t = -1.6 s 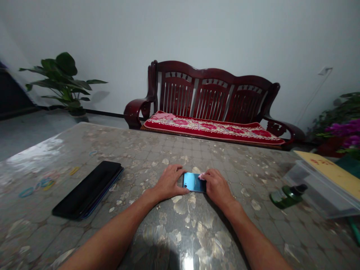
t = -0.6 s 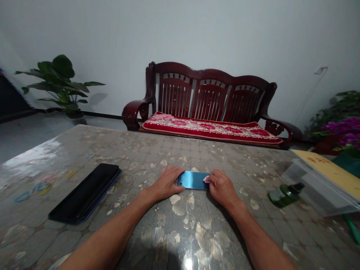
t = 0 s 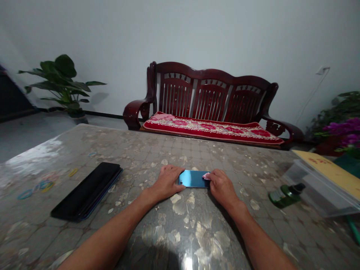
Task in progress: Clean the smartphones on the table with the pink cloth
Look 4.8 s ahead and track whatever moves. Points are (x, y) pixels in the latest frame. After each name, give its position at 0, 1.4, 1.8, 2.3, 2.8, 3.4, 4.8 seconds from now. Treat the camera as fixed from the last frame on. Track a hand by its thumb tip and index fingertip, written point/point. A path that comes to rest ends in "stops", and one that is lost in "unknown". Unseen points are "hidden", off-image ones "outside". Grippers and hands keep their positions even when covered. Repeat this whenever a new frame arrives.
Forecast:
blue smartphone: (194, 179) (193, 176) (190, 172) (200, 175) (203, 178) (194, 176) (195, 178)
small pink cloth: (206, 176) (197, 179) (205, 171) (210, 166) (214, 167) (208, 170) (201, 171)
left hand: (183, 187)/(185, 173) (184, 185)/(184, 173) (186, 186)/(180, 177) (202, 206)/(204, 203) (191, 182)/(202, 165) (184, 188)/(190, 169) (185, 188)/(187, 166)
right hand: (214, 180)/(204, 178) (203, 182)/(193, 181) (210, 175)/(202, 171) (213, 169)/(207, 165) (216, 170)/(210, 165) (213, 173)/(205, 170) (204, 172)/(199, 173)

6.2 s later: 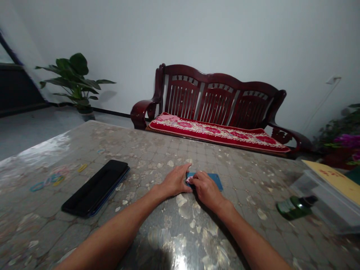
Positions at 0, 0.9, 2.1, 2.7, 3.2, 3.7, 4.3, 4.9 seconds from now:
small pink cloth: (189, 181) (197, 176) (215, 178) (211, 184) (211, 182) (209, 178) (202, 180) (204, 180)
left hand: (189, 191)/(192, 164) (190, 192)/(191, 166) (190, 190)/(192, 169) (190, 190)/(192, 170) (190, 190)/(192, 171) (190, 190)/(192, 171) (189, 190)/(192, 171) (191, 189)/(191, 174)
right hand: (194, 181)/(187, 182) (202, 178)/(195, 178) (223, 183)/(213, 181) (218, 188)/(207, 186) (218, 186)/(207, 184) (215, 182)/(206, 180) (206, 182)/(199, 181) (210, 182)/(201, 181)

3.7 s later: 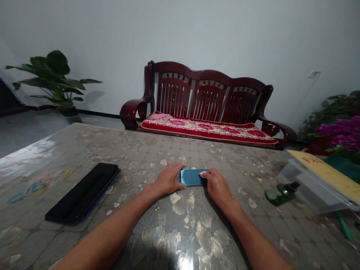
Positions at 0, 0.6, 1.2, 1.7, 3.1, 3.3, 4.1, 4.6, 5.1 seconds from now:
small pink cloth: (202, 174) (196, 177) (198, 176) (198, 175) (199, 176) (205, 171) (200, 180) (198, 183) (198, 178)
left hand: (184, 187)/(186, 168) (184, 187)/(185, 169) (185, 186)/(185, 171) (186, 187)/(184, 172) (187, 189)/(183, 174) (189, 191)/(183, 175) (188, 190)/(190, 182) (188, 189)/(189, 185) (190, 191)/(189, 189)
right hand: (208, 177)/(199, 176) (200, 178)/(192, 178) (203, 178)/(195, 177) (203, 177)/(195, 176) (205, 178)/(197, 177) (210, 173)/(201, 173) (206, 182)/(197, 182) (205, 185)/(196, 186) (205, 179)/(196, 181)

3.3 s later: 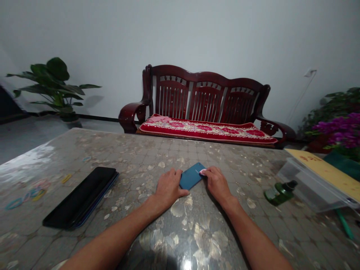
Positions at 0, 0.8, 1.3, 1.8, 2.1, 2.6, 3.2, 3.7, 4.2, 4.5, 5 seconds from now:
blue smartphone: (192, 176) (195, 178) (195, 179) (196, 178) (196, 178) (197, 181) (199, 179) (193, 179) stops
small pink cloth: (202, 172) (198, 181) (196, 184) (196, 180) (196, 176) (201, 176) (206, 173) (206, 174) (204, 175) (198, 179) (197, 178)
left hand: (187, 193)/(181, 177) (186, 192)/(188, 184) (186, 191)/(187, 187) (188, 193)/(187, 191) (193, 197)/(193, 195) (186, 179)/(200, 167) (185, 184)/(190, 172) (181, 191)/(187, 174) (182, 190)/(186, 171) stops
right hand: (208, 174)/(199, 174) (204, 183)/(195, 183) (203, 186)/(194, 187) (203, 180)/(193, 182) (202, 178)/(194, 179) (209, 179)/(200, 178) (211, 178)/(203, 176) (209, 176)/(204, 176) (209, 178)/(200, 178) (204, 180)/(195, 180) (203, 179)/(196, 179)

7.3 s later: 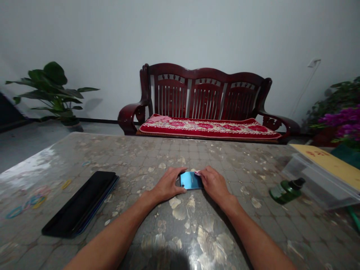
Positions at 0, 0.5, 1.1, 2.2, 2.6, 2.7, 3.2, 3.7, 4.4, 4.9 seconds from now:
right hand: (202, 175)/(198, 175) (201, 175)/(197, 176) (204, 174)/(199, 174) (206, 175)/(200, 174) (208, 174)/(202, 173) (206, 176)/(200, 174) (209, 178)/(203, 177) (206, 182)/(200, 180) (203, 178)/(197, 177) (199, 178)/(193, 177)

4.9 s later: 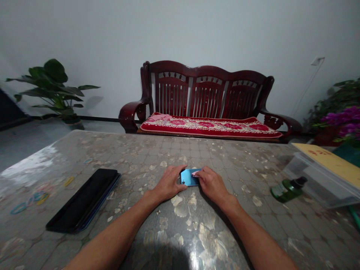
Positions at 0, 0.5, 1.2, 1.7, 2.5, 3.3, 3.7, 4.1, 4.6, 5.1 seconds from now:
blue smartphone: (195, 177) (195, 178) (196, 179) (197, 179) (203, 182) (196, 175) (196, 175) (197, 175) (196, 172) (193, 172)
small pink cloth: (195, 173) (194, 174) (199, 170) (193, 173) (189, 185) (204, 174) (200, 176) (197, 178) (209, 164) (201, 165)
left hand: (185, 187)/(187, 167) (185, 188)/(188, 166) (186, 190)/(188, 166) (186, 190)/(189, 166) (191, 194)/(191, 168) (187, 187)/(187, 166) (187, 186)/(186, 168) (187, 187)/(189, 174) (186, 176)/(188, 174) (184, 173)/(183, 175)
right hand: (201, 176)/(194, 175) (200, 176)/(193, 175) (202, 173)/(197, 173) (197, 176)/(193, 177) (194, 187)/(187, 189) (209, 177)/(203, 176) (206, 179)/(199, 177) (204, 180)/(196, 179) (213, 168)/(206, 164) (206, 170)/(198, 166)

